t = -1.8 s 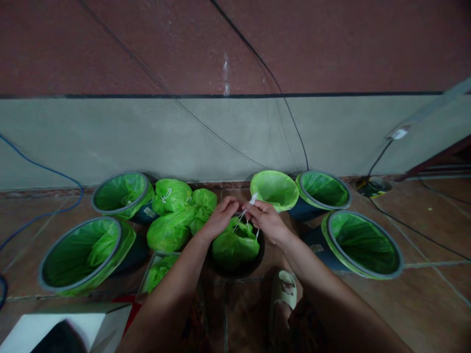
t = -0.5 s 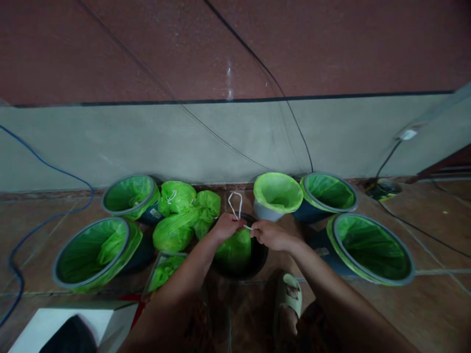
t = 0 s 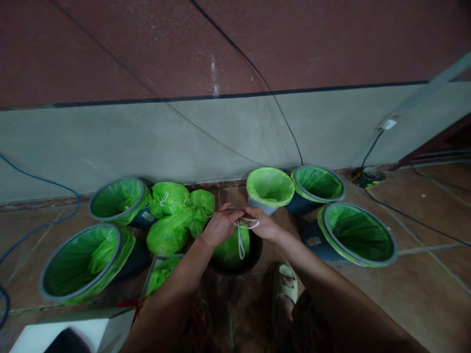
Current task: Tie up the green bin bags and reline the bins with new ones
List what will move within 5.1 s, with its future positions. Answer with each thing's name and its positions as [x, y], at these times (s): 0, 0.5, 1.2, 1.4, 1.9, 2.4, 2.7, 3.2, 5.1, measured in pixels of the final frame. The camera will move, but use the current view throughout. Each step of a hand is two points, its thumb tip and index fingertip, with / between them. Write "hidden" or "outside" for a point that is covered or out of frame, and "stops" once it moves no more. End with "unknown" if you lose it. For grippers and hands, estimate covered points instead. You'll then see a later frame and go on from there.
left hand: [237, 220]/[245, 220] [238, 215]/[242, 216] [236, 211]/[236, 218] [242, 214]/[240, 218] [241, 214]/[241, 221] [239, 211]/[240, 219] [239, 211]/[241, 215] [233, 211]/[234, 217] [235, 230]/[235, 235]
right hand: [237, 221]/[235, 221] [243, 214]/[240, 217] [244, 205]/[250, 217] [242, 210]/[251, 221] [247, 203]/[241, 206] [235, 219]/[237, 216] [234, 225]/[234, 215] [238, 221]/[231, 213] [239, 237]/[233, 230]

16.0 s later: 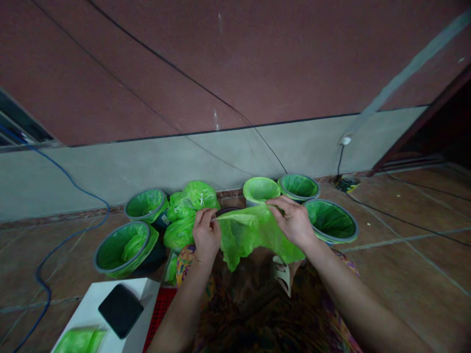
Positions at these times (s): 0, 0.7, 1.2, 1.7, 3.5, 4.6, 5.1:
new green bin liner: [254, 233] [252, 239] [252, 242] [255, 236] [229, 222] [236, 256] [195, 261]
left hand: [213, 218]/[219, 211] [247, 226]/[244, 206] [212, 220]/[217, 212] [207, 220]/[215, 217] [176, 219]/[185, 220] [211, 236]/[209, 232] [160, 286]/[157, 273]
right hand: [271, 208]/[264, 205] [260, 214]/[250, 210] [292, 207]/[285, 205] [299, 200]/[296, 202] [256, 266]/[253, 266] [250, 236]/[250, 234] unknown

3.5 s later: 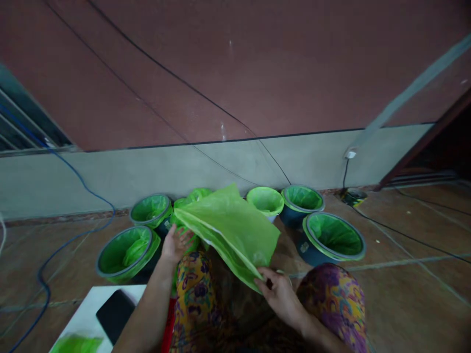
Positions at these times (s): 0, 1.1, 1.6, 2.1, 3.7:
new green bin liner: [232, 231] [238, 268] [197, 270] [180, 298] [211, 261]
left hand: [180, 226]/[189, 228] [213, 245]/[212, 241] [161, 294]/[158, 280] [141, 316]/[141, 310] unknown
right hand: [258, 279]/[255, 280] [253, 247]/[253, 246] unknown

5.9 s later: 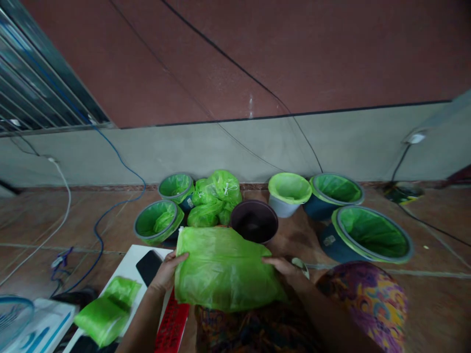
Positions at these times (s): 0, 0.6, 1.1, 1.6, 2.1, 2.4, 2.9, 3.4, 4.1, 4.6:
new green bin liner: [224, 268] [236, 240] [231, 238] [233, 233] [245, 218] [258, 222] [258, 222] [254, 226] [255, 220] [256, 220]
left hand: [191, 256]/[192, 251] [175, 240]/[173, 237] [185, 233]/[176, 232] [193, 228]/[192, 213] [237, 210]/[242, 201] [260, 214]/[259, 215] [245, 214]/[248, 217] [252, 206]/[258, 199] [258, 215]/[259, 213] [235, 210]/[235, 210]
right hand: [264, 256]/[261, 257] [302, 230]/[298, 226] [298, 219]/[287, 226] [281, 225]/[277, 217] [272, 222]/[269, 217] [258, 225]/[257, 220] [263, 223]/[264, 222] [256, 218]/[260, 220] [259, 207]/[261, 209] [279, 212]/[276, 210]

